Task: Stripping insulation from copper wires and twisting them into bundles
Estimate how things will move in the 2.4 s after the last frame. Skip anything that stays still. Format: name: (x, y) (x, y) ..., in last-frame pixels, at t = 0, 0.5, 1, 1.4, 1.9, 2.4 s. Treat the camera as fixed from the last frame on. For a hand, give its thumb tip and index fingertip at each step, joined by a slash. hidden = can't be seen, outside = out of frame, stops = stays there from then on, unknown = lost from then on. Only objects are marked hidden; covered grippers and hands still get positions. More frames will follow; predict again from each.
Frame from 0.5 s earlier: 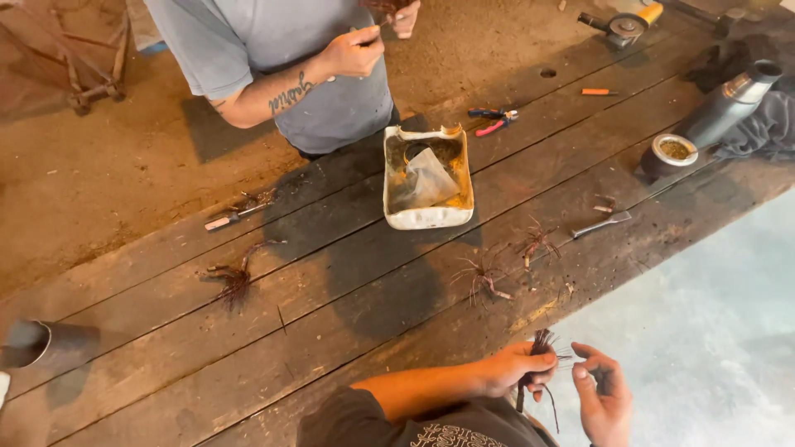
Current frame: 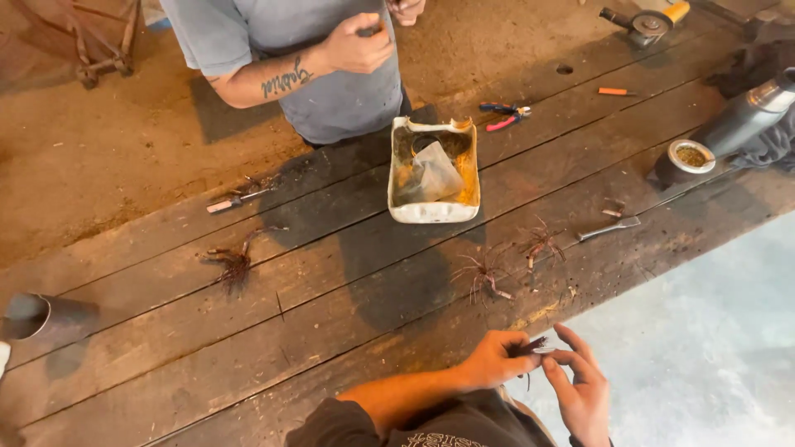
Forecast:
frayed copper wire bundle: (527, 349) (529, 360) (533, 351) (534, 349) (540, 355) (542, 360)
left hand: (539, 359)/(527, 363) (544, 369)/(540, 370) (552, 358)/(549, 363) (550, 364)/(548, 365) (547, 370)/(550, 367) (552, 380)/(552, 367)
right hand: (548, 362)/(544, 361) (548, 371)/(547, 368) (559, 375)/(556, 378) (579, 366)/(576, 363) (550, 375)/(551, 362) (566, 374)/(564, 375)

